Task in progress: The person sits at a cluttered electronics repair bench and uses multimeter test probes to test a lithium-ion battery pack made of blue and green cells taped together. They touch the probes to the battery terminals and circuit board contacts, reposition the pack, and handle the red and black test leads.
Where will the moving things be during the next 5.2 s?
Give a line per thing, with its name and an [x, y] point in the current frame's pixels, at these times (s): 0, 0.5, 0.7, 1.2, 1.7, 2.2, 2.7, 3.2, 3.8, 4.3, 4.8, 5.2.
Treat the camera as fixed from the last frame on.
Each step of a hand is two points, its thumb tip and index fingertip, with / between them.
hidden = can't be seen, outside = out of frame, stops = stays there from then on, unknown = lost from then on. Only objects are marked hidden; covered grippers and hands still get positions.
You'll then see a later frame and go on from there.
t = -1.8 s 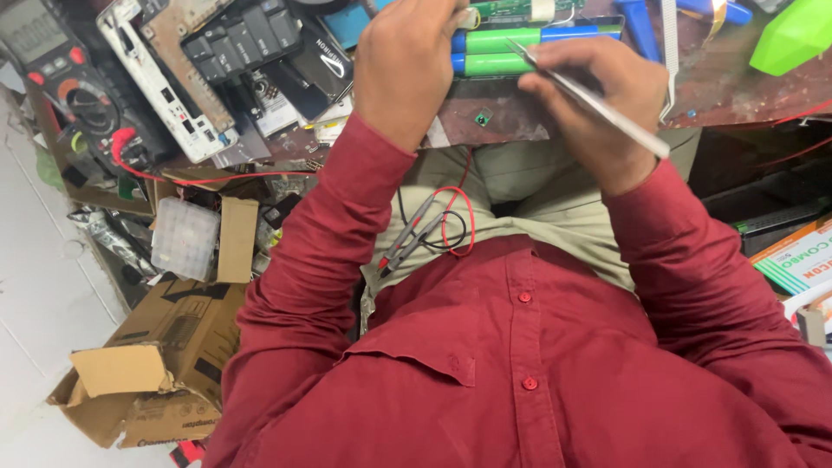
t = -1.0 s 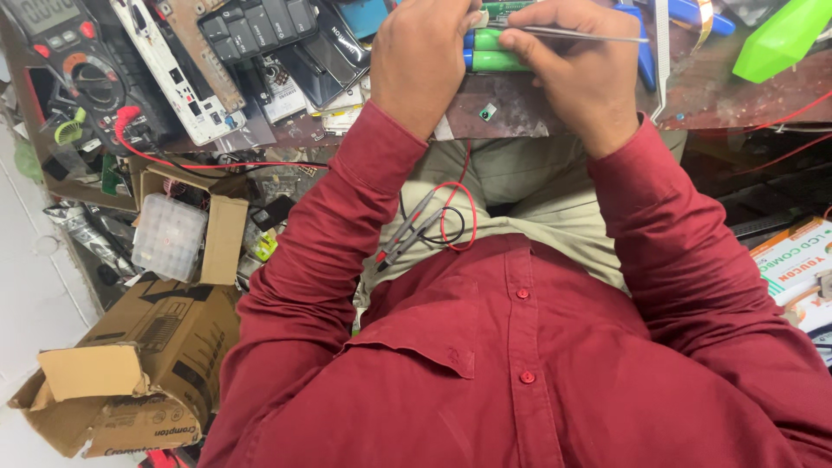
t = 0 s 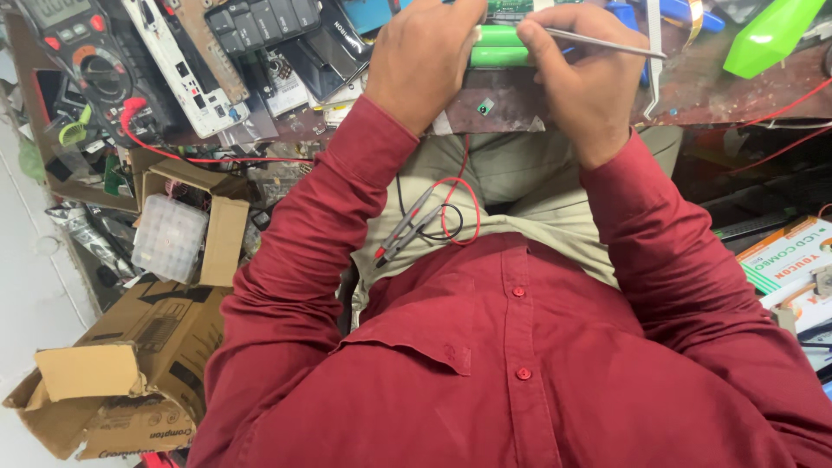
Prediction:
metal tweezers: [591, 42] [554, 51] [556, 48] [725, 45] [656, 54] [661, 57] [636, 57] [661, 56] [688, 80] [673, 115] [529, 95] [533, 89]
blue and green battery pack: [498, 47] [490, 48] [490, 47] [513, 49] [525, 49] [526, 50] [526, 50] [535, 47] [505, 43] stops
left hand: [474, 34]/[473, 16] [476, 41]/[471, 14] [474, 38]/[473, 12] [512, 36]/[489, 29] [539, 20]/[520, 12] [540, 36]/[527, 21] [536, 41]/[527, 21] [533, 28]/[528, 24] [490, 11]/[475, 9] outside/[381, 2] [406, 3]/outside [410, 16]/outside
right hand: [526, 33]/[532, 27] [508, 42]/[515, 34] [507, 38]/[515, 33] [668, 15]/[678, 16] [596, 33]/[607, 26] [604, 39]/[616, 31] [581, 39]/[590, 38] [607, 38]/[614, 31] [641, 55]/[648, 59] [632, 86]/[642, 82] [510, 86]/[507, 76] [515, 76]/[511, 77]

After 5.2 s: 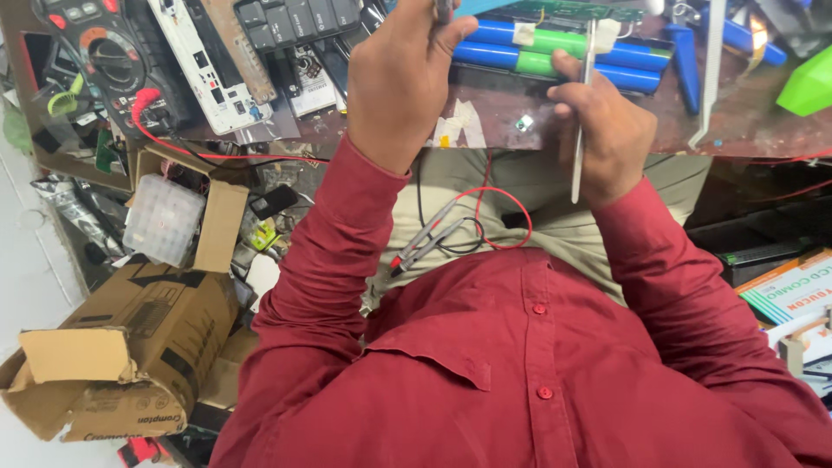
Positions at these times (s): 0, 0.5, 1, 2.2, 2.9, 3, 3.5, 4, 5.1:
metal tweezers: [584, 112] [580, 108] [580, 110] [576, 110] [585, 158] [588, 186] [572, 231] [591, 219] [599, 116]
grey test probe with red lead: [443, 10] [452, 32] [451, 38] [556, 5] [553, 9] [563, 12] [542, 25] hidden [504, 30]
left hand: [463, 25]/[440, 2] [450, 39]/outside [479, 49]/[465, 19] [562, 27]/outside [553, 55]/[546, 2] [534, 61]/[522, 16] [562, 146]/[564, 119] outside [515, 47]/[514, 26]
right hand: [565, 96]/[561, 97] [554, 90]/[553, 85] [556, 106]/[557, 93] [552, 104]/[556, 94] [559, 151]/[565, 141] [562, 180]/[567, 163] [541, 222]/[533, 198] [558, 205]/[549, 175] [571, 114]/[578, 82]

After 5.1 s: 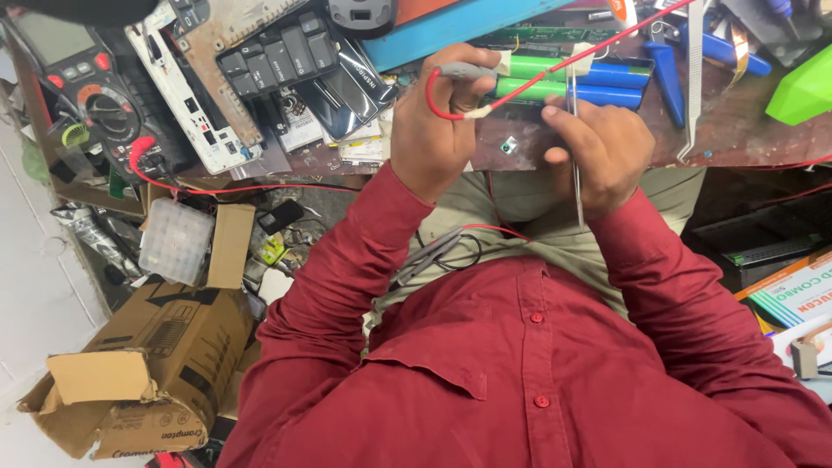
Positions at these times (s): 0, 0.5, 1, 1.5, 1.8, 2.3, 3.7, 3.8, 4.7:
metal tweezers: [575, 143] [574, 147] [573, 151] [576, 173] [574, 220] [549, 274] [568, 293] [579, 304] [573, 322]
grey test probe with red lead: [465, 72] [490, 90] [493, 146] [499, 138] stops
red wire lead with taped tip: hidden hidden hidden hidden hidden hidden [717, 293] [716, 300] [659, 323]
left hand: [482, 82]/[479, 62] [491, 92]/[493, 63] [500, 127]/[500, 107] [514, 130]/[496, 94] [457, 135]/[447, 112] [552, 286]/[565, 230] [614, 299]/[619, 272] [620, 313]/[638, 283] [594, 319]/[581, 314]
right hand: [546, 142]/[552, 110] [544, 144]/[551, 112] [543, 145]/[549, 113] [543, 159]/[549, 137] [544, 226]/[546, 206] [521, 278]/[515, 261] [753, 282]/[737, 291] [752, 284]/[735, 299] [611, 304]/[616, 303]

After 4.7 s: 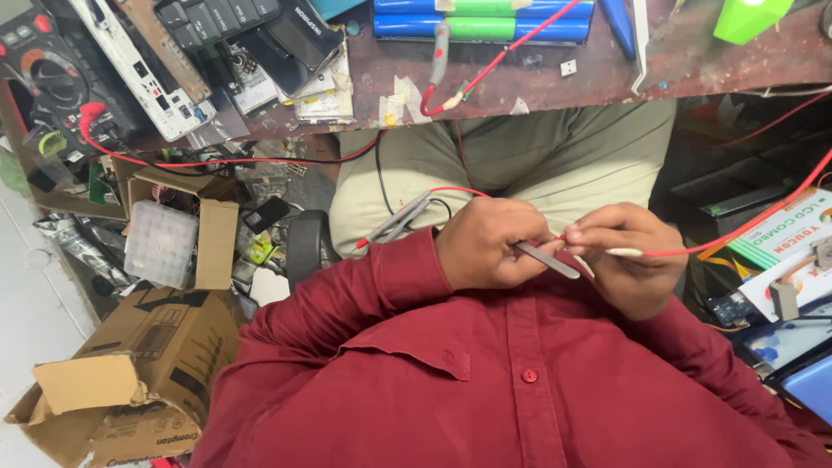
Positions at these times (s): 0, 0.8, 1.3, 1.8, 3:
metal tweezers: [536, 255] [502, 212] [511, 113] stops
red wire lead with taped tip: [624, 252] [623, 143] [589, 21] [580, 22] [560, 36]
left hand: [556, 250]/[543, 246] [521, 180]/[505, 175] [479, 78]/[506, 29] [487, 78]/[504, 32] [478, 76]/[503, 32]
right hand: [577, 241]/[580, 236] [571, 123]/[589, 120] [549, 22]/[570, 8] [531, 12]/[556, 3] [520, 13]/[534, 6]

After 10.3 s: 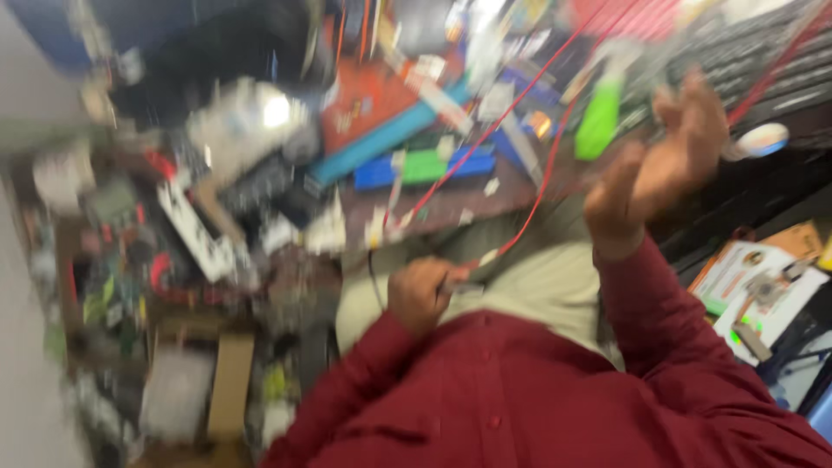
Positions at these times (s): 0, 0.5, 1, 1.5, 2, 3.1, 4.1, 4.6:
metal tweezers: [449, 281] [458, 276] [436, 255] [469, 281] [473, 240] [470, 220] [450, 201] [457, 199]
red wire lead with taped tip: [489, 257] [510, 257] [505, 160] [488, 151] [476, 161] [474, 164] [469, 179] [469, 180]
left hand: [459, 275]/[456, 277] [471, 264]/[468, 269] [451, 255]/[448, 242] [477, 273]/[478, 247] [464, 245]/[463, 223] [466, 231]/[455, 226] [448, 215]/[433, 224] [451, 219]/[439, 224]
right hand: [622, 138]/[680, 92] [490, 275]/[484, 257] [483, 169]/[483, 160] [471, 151]/[472, 144] [462, 159]/[462, 154] [464, 164]/[455, 155] stops

